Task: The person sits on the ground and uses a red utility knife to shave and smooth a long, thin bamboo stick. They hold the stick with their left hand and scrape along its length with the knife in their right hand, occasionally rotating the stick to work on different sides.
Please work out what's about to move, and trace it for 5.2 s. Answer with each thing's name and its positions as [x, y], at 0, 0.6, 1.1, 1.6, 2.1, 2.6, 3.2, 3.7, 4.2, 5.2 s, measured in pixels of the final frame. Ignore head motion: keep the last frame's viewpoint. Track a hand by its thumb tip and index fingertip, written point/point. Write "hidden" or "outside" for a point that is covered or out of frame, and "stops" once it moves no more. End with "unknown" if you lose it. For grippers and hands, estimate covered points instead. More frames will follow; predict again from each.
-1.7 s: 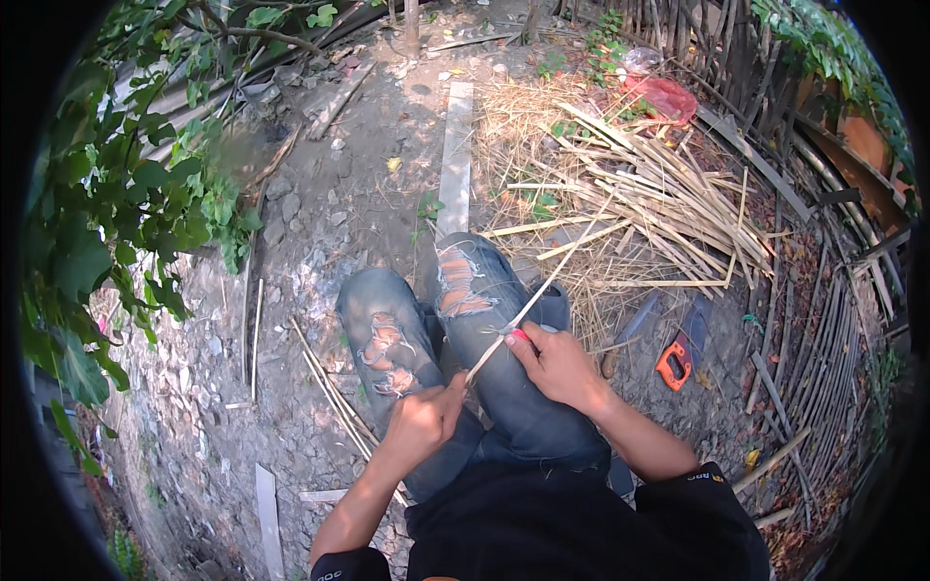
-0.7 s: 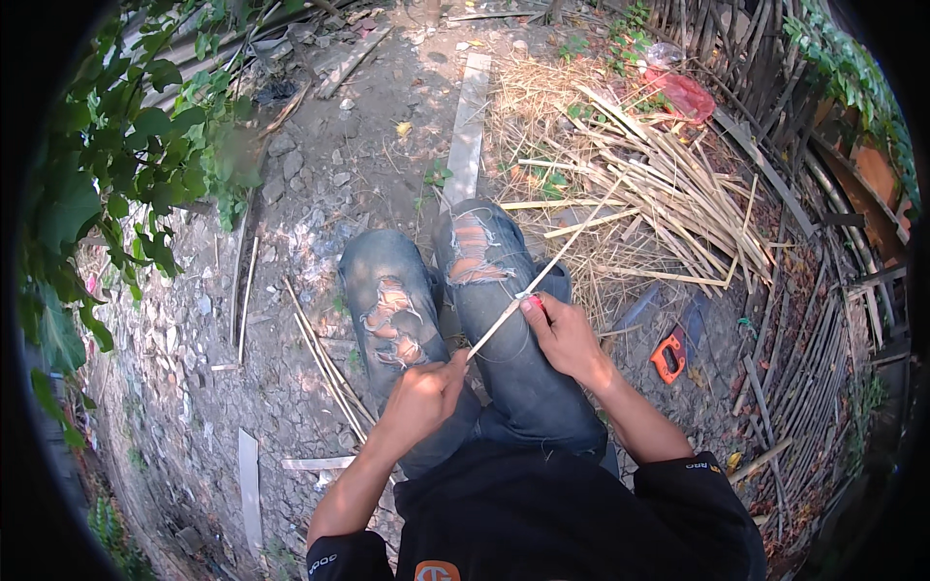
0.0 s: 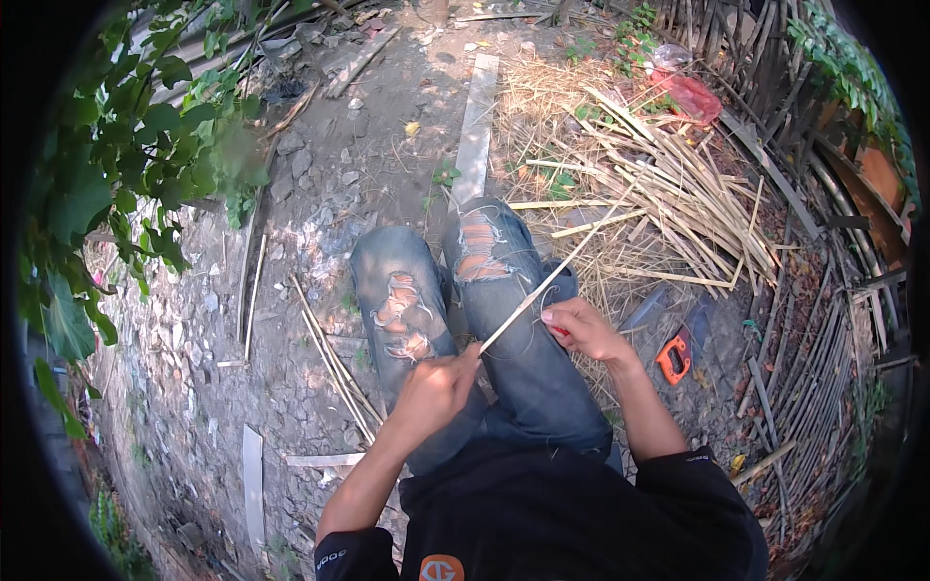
long thin bamboo stick: [541, 288] [544, 259] [500, 188] [400, 139] [413, 148] [409, 158] [415, 159] [412, 168] [410, 173] [427, 171]
red utility knife: [558, 328] [614, 286] [528, 222] [432, 113] [437, 160] [435, 162] [450, 150] [437, 175] [432, 175] [442, 174]
left hand: [476, 367]/[481, 348] [475, 363]/[475, 341] [469, 334]/[462, 299] [399, 143]/[409, 131] [420, 163]/[414, 150] [415, 174]/[408, 163] [419, 182]/[418, 167] [416, 190]/[412, 176] [403, 188]/[417, 180] [428, 195]/[427, 183]
right hand: [543, 315]/[566, 339] [591, 265]/[597, 262] [478, 232]/[489, 240] [422, 118]/[451, 134] [430, 169]/[450, 169] [424, 171]/[445, 161] [435, 160]/[462, 162] [426, 181]/[450, 184] [427, 182]/[451, 174] [431, 181]/[448, 188]

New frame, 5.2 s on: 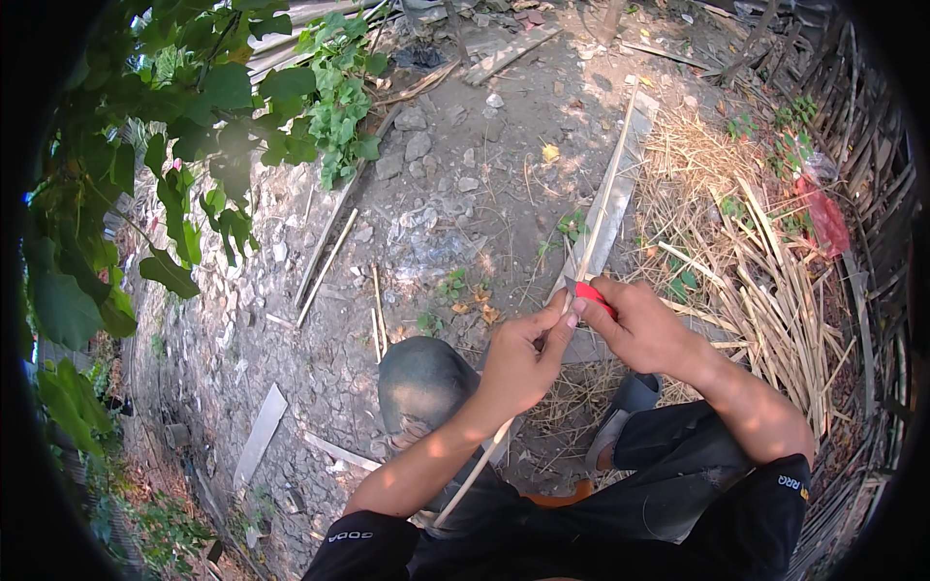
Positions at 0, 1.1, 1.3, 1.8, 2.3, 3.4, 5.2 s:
long thin bamboo stick: [575, 282] [561, 294] [562, 290] [581, 280] [588, 290] [559, 288] [558, 289]
red utility knife: [593, 296] [584, 294] [599, 283] [617, 280] [618, 277] [603, 299] [601, 303]
left hand: [568, 318]/[569, 293] [551, 310]/[571, 295] [554, 309]/[570, 292] [573, 327]/[567, 289] [580, 331]/[575, 296] [591, 318]/[579, 309] [597, 336]/[580, 325]
right hand: [579, 306]/[591, 311] [577, 303]/[600, 297] [587, 295]/[610, 291] [578, 290]/[586, 299] [592, 292]/[592, 298] [601, 265]/[580, 277] [594, 267]/[573, 278]

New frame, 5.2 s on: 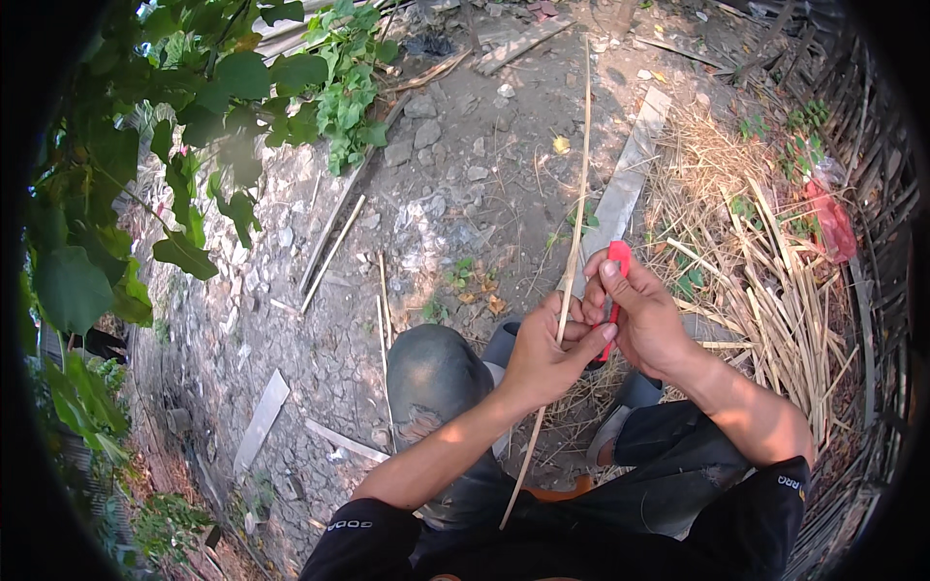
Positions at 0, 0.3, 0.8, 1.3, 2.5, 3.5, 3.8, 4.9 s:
long thin bamboo stick: [570, 282] [569, 276] [581, 275] [580, 276] [587, 276] [587, 298] [595, 309] [591, 301]
red utility knife: [613, 298] [614, 293] [618, 298] [617, 299] [637, 292] [632, 315] [642, 324] [631, 314]
left hand: [607, 331]/[591, 319] [610, 333]/[586, 320] [615, 336]/[584, 329] [618, 334]/[587, 329] [579, 302]/[590, 315] [589, 317]/[587, 306] [597, 328]/[593, 321] [594, 322]/[588, 303]
right hand: [608, 261]/[586, 272] [610, 253]/[585, 270] [641, 230]/[605, 284] [641, 231]/[602, 287] [608, 251]/[602, 268] [591, 291]/[596, 293] [605, 299]/[611, 304] [604, 289]/[607, 295]

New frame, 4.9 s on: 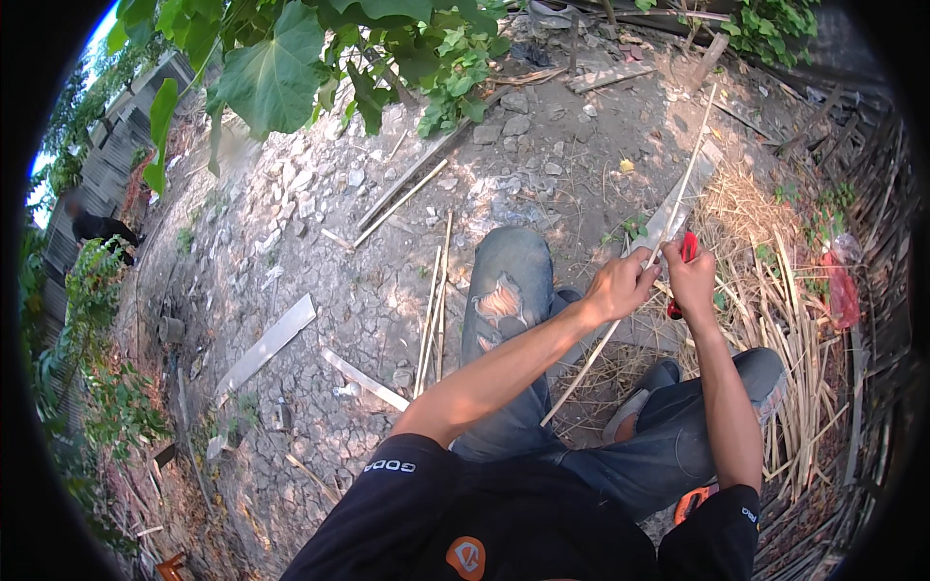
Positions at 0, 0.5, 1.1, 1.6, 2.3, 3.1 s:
red utility knife: [684, 269] [657, 261] [663, 259] [674, 255] [697, 258] [683, 245]
left hand: [656, 270]/[650, 260] [647, 248]/[651, 260] [644, 261]/[661, 262] [643, 262]/[659, 260] [673, 275]/[668, 287] [674, 272]/[660, 295]
right hand: [668, 244]/[667, 253] [653, 254]/[656, 268] [658, 256]/[662, 268] [665, 247]/[674, 256] [729, 229]/[700, 217] [720, 216]/[691, 215]

